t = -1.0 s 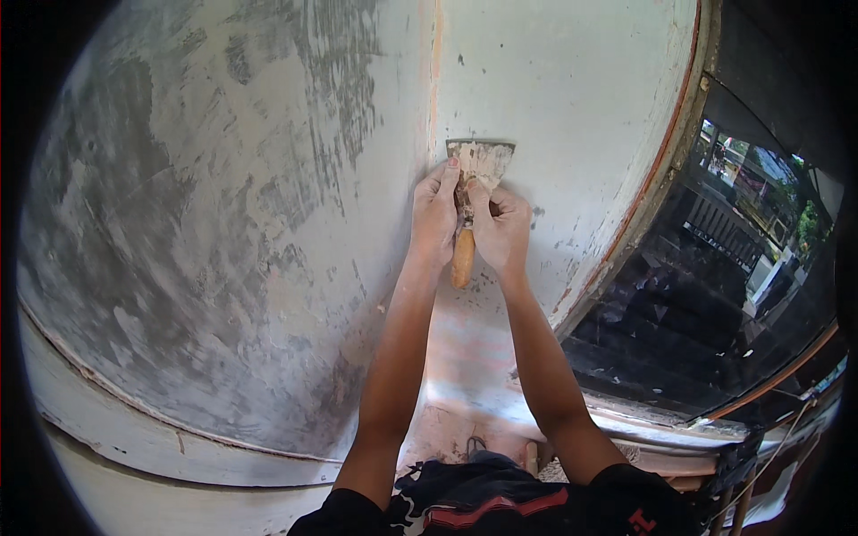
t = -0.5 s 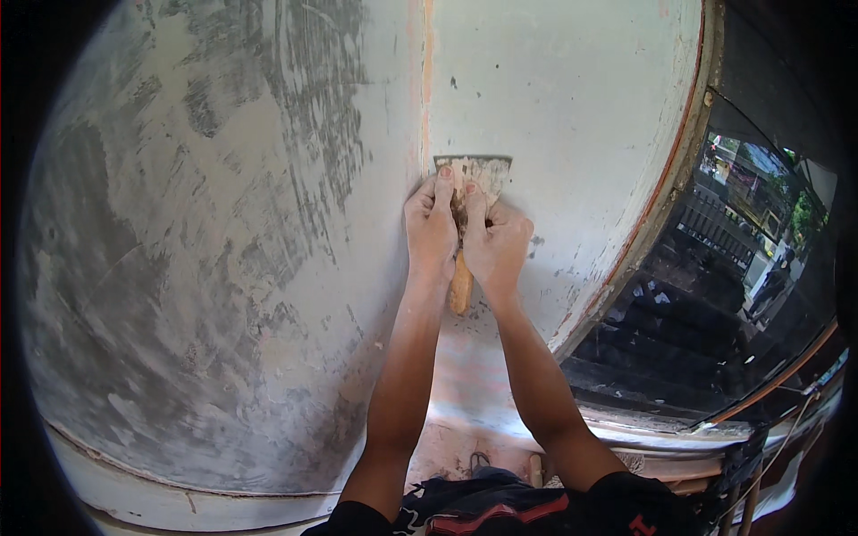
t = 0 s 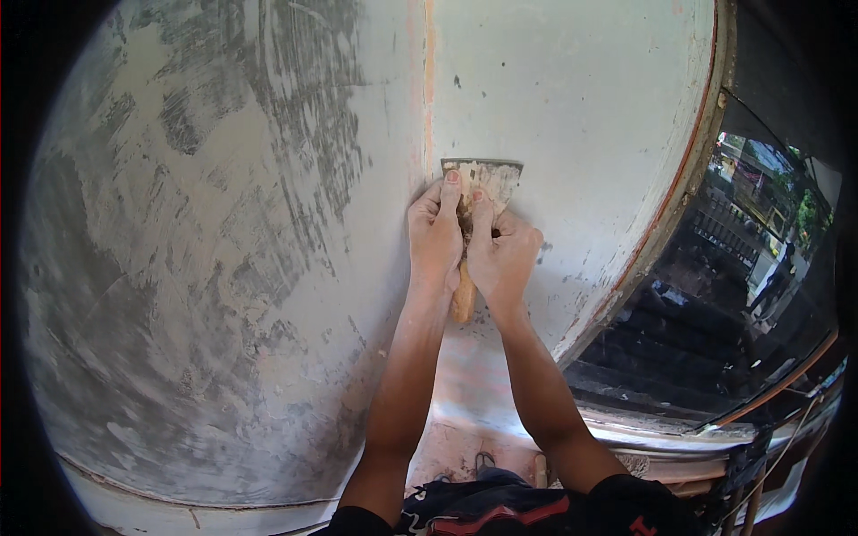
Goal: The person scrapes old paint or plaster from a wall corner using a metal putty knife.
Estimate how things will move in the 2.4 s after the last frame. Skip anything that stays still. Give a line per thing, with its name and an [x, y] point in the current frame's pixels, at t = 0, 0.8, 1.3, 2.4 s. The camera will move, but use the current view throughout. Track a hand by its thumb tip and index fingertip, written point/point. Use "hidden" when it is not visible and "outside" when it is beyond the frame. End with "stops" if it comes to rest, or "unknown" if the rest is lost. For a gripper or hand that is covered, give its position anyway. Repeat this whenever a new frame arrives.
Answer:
metal putty knife with wooden handle: [471, 221] [474, 221] [471, 221] [458, 244]
left hand: [448, 174]/[474, 190] [453, 169]/[479, 189] [447, 171]/[476, 191] [438, 219]/[457, 220]
right hand: [482, 194]/[474, 217] [484, 193]/[480, 222] [483, 195]/[475, 218] [458, 222]/[461, 248]

